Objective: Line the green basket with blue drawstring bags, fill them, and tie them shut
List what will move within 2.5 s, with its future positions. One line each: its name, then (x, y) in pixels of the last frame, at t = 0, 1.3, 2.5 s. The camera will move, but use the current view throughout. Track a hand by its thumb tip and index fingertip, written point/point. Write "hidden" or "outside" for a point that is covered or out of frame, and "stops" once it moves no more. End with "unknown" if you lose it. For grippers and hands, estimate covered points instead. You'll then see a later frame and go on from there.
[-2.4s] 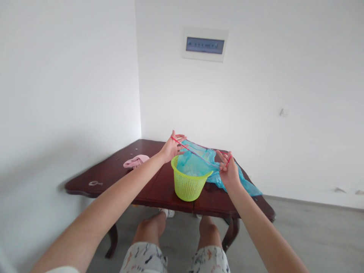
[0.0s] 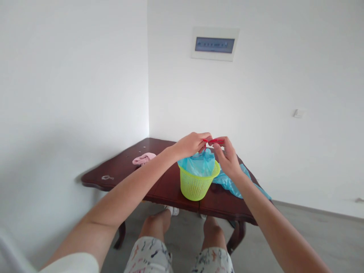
blue drawstring bag: (198, 164) (204, 166) (196, 153)
left hand: (211, 142)/(208, 148) (197, 147)/(207, 155) (172, 159)/(174, 156)
right hand: (215, 143)/(213, 143) (208, 141)/(212, 152) (203, 153)/(204, 139)

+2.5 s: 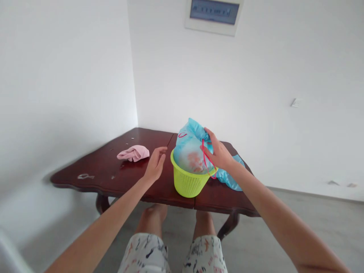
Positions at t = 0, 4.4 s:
blue drawstring bag: (192, 147) (217, 146)
pink cloth: (134, 154) (197, 162)
left hand: (164, 154)/(166, 150) (192, 175)/(176, 161)
right hand: (201, 147)/(202, 130) (197, 163)/(194, 163)

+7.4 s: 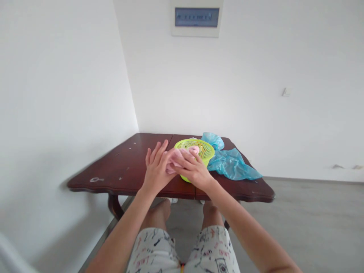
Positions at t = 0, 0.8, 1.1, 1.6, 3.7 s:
blue drawstring bag: (232, 165) (232, 165) (232, 165) (232, 165) (193, 248)
pink cloth: (181, 157) (153, 164) stops
left hand: (179, 166)/(174, 152) (156, 170)/(149, 161) (158, 177)/(154, 166) (160, 186)/(155, 173) (190, 243)/(191, 224)
right hand: (180, 169)/(172, 166) (223, 219)/(215, 214) (219, 182)/(213, 176) (219, 185)/(217, 180) (211, 214)/(213, 221)

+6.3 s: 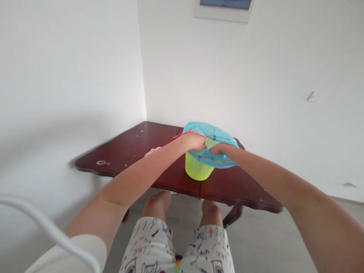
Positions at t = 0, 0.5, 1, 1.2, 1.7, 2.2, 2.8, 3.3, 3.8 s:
blue drawstring bag: (209, 144) (208, 149) (207, 154) (206, 153) (206, 151) (207, 148) (205, 148) stops

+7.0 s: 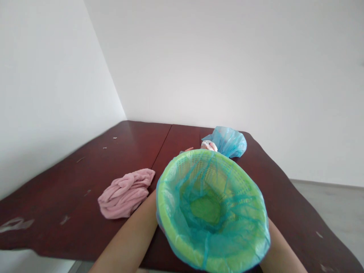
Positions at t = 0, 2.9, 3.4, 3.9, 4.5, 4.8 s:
green plastic basket: (209, 209) (200, 174) stops
blue drawstring bag: (212, 210) (199, 172) stops

